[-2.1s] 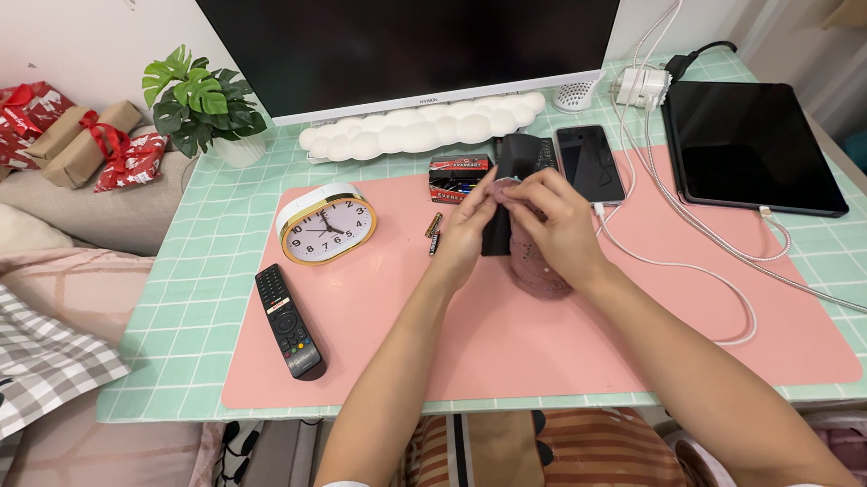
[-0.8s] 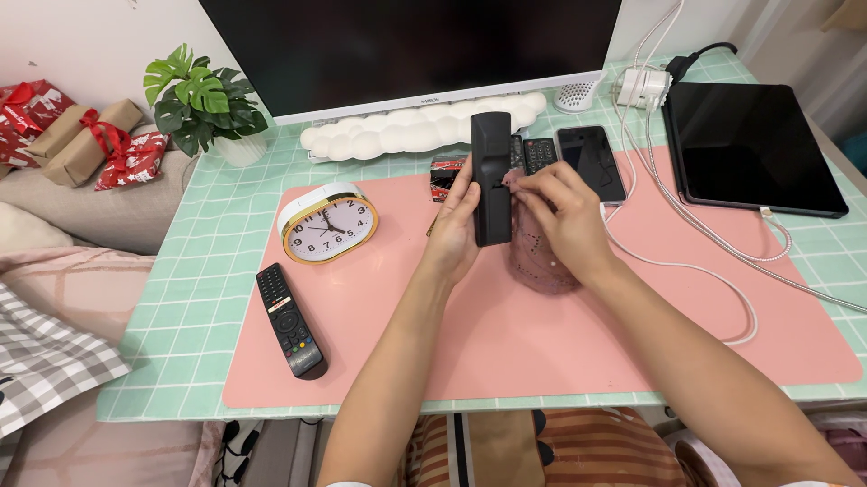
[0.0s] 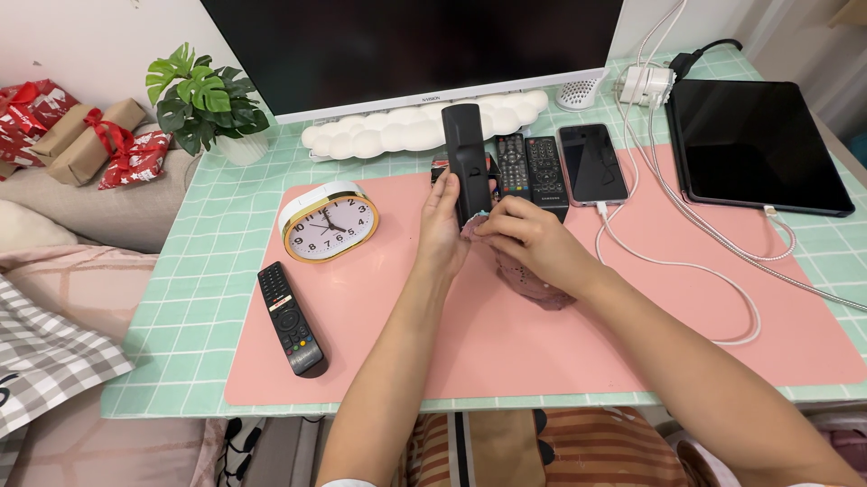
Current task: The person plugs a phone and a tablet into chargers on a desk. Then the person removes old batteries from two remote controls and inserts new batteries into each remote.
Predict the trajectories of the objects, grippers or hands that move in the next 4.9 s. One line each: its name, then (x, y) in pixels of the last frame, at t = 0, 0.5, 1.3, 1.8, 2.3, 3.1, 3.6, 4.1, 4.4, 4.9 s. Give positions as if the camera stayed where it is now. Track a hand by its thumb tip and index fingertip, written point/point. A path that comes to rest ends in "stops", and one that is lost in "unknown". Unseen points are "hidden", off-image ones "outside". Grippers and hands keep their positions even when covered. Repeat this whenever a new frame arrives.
black remote control: (467, 165) (465, 167) (479, 168) (494, 172) (501, 172) (511, 167) (511, 169) (523, 161) stops
black battery cover: (475, 198) (471, 198) (483, 204) (495, 210) (509, 211) (510, 208) (500, 207) (463, 211) (467, 224) hidden
left hand: (450, 175)/(463, 161) (443, 174)/(465, 166) (460, 172)/(480, 163) (475, 180)/(489, 168) (499, 190)/(482, 164) (511, 198)/(507, 177) (519, 204)/(496, 187) (466, 185)/(461, 180) (464, 214)/(464, 211) (457, 231)/(458, 227)
right hand: (490, 242)/(481, 233) (497, 231)/(490, 224) (488, 260)/(481, 235) (527, 184)/(505, 189) (530, 180)/(510, 182) (532, 180)/(524, 180) (532, 181)/(526, 186) (551, 163)/(527, 173) (552, 163)/(525, 169) (523, 190)/(520, 168)

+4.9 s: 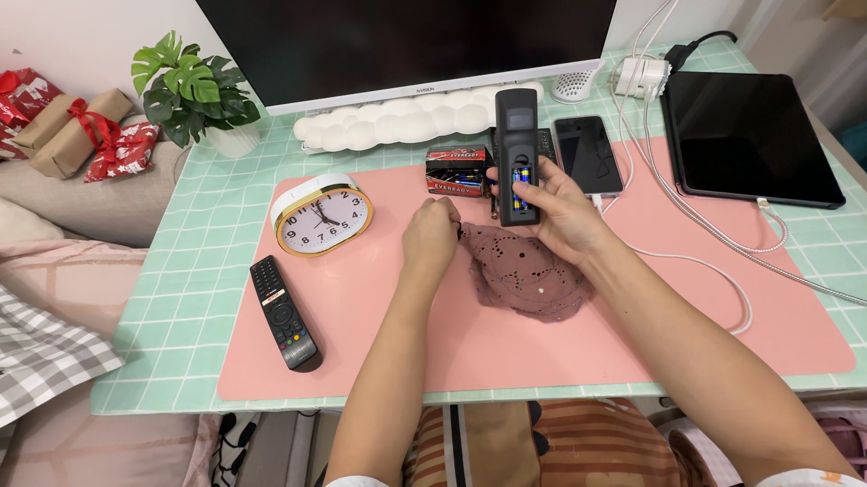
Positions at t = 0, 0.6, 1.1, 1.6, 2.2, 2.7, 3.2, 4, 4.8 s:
left hand: (450, 224)/(452, 221) (483, 192)/(484, 183) (523, 209)/(512, 172) (523, 212)/(513, 206) (524, 213)/(519, 204) (519, 222)/(523, 213) (526, 216)/(522, 207) (526, 220)/(530, 201) (495, 199)/(494, 186)
right hand: (518, 183)/(515, 160) (518, 180)/(515, 157) (528, 170)/(529, 163) (521, 177)/(533, 169) (518, 180)/(531, 172) (518, 183)/(530, 175) (522, 171)/(532, 169) (540, 159)/(532, 167) (526, 170)/(524, 157)

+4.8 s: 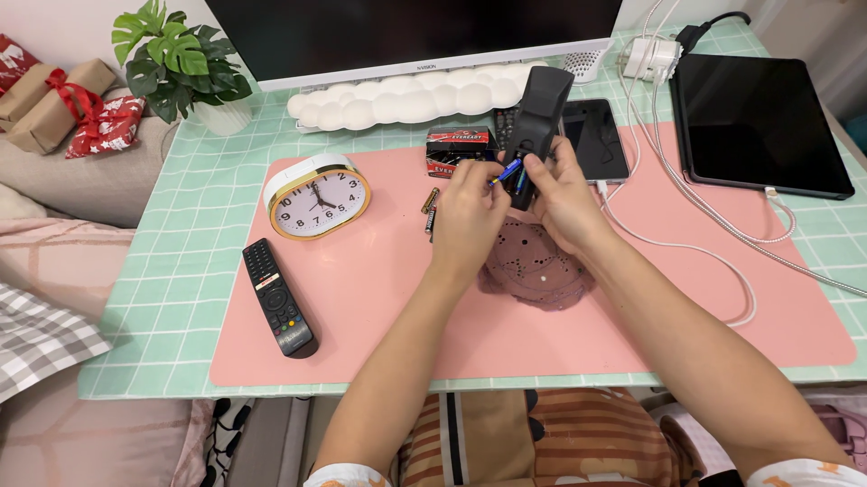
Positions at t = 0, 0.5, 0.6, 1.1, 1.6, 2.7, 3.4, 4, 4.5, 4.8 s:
black remote control: (535, 137) (525, 141) (522, 142) (516, 145) (515, 147) (524, 139) (514, 143) (505, 144) (497, 147) (495, 145)
blue battery: (508, 170) (443, 182) (436, 189) hidden hidden hidden (417, 218) stops
blue battery: (522, 180) (519, 179) (517, 180) (514, 183) (517, 183) (528, 173) (520, 174) (511, 177) (498, 177) (474, 180)
left hand: (499, 185)/(498, 171) (438, 160)/(437, 158) (434, 165)/(434, 166) (417, 199)/(419, 203) (423, 202)/(420, 204) (464, 169)/(467, 160) (500, 182)/(510, 164) (500, 172)/(502, 165) (492, 169)/(489, 167) (505, 181)/(491, 168)
right hand: (532, 154)/(529, 141) (530, 154)/(521, 143) (528, 154)/(518, 146) (525, 158)/(513, 151) (530, 153)/(509, 149) (528, 158)/(512, 159) (513, 177)/(504, 159) (504, 182)/(496, 162) (502, 181)/(491, 164) (500, 183)/(488, 165)

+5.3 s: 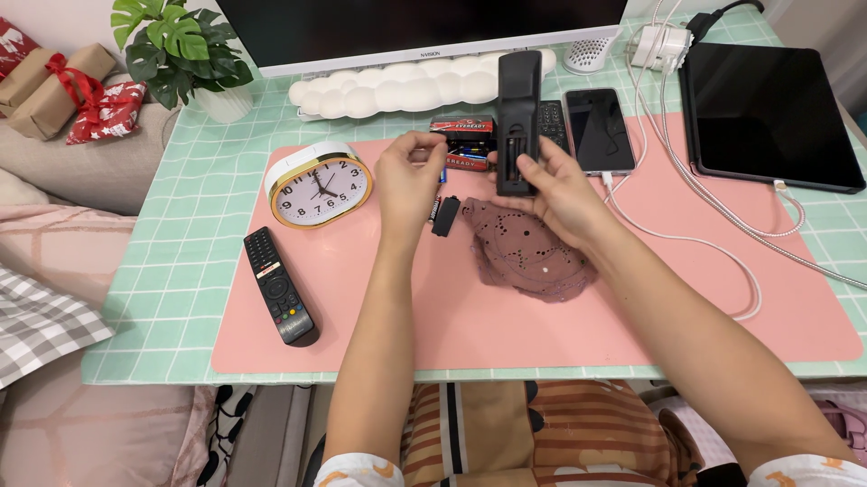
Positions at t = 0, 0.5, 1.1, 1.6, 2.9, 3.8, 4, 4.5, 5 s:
blue battery: (443, 173) hidden hidden hidden (404, 207) stops
black battery: hidden hidden hidden hidden hidden hidden hidden (475, 132) (507, 134)
left hand: (442, 149)/(442, 145) (437, 183)/(429, 187) (425, 189)/(422, 184) (425, 192)/(418, 180) (466, 145)/(469, 126) (467, 149)/(468, 144) (467, 153)/(469, 145) (483, 140)/(487, 126) (498, 141)/(499, 124)
right hand: (522, 156)/(508, 143) (526, 154)/(512, 139) (531, 152)/(515, 141) (530, 151)/(513, 141) (538, 142)/(520, 132) (536, 142)/(518, 133) (538, 142)/(518, 132) (533, 143)/(512, 134) (529, 144)/(509, 135)

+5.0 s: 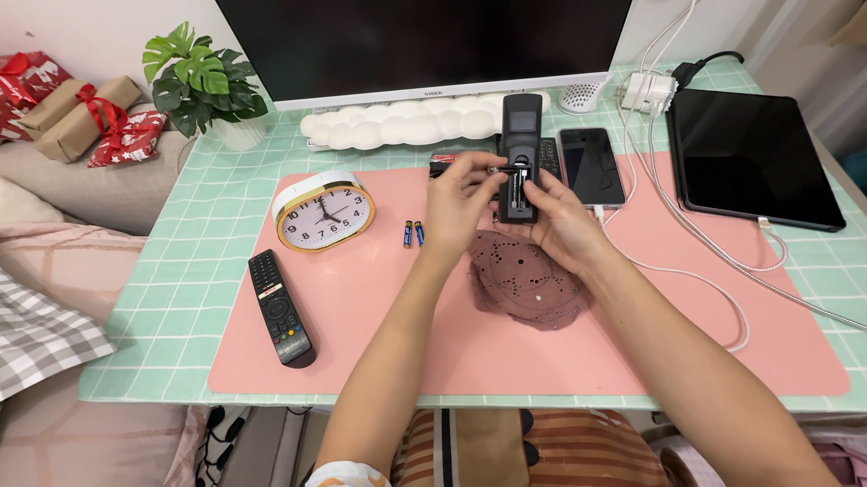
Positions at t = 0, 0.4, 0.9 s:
black remote control: (520, 158) (531, 153) (534, 147)
black battery: (508, 169) (524, 180) (525, 183)
left hand: (500, 176)/(501, 160) (519, 199)/(522, 187) (527, 207)/(517, 170)

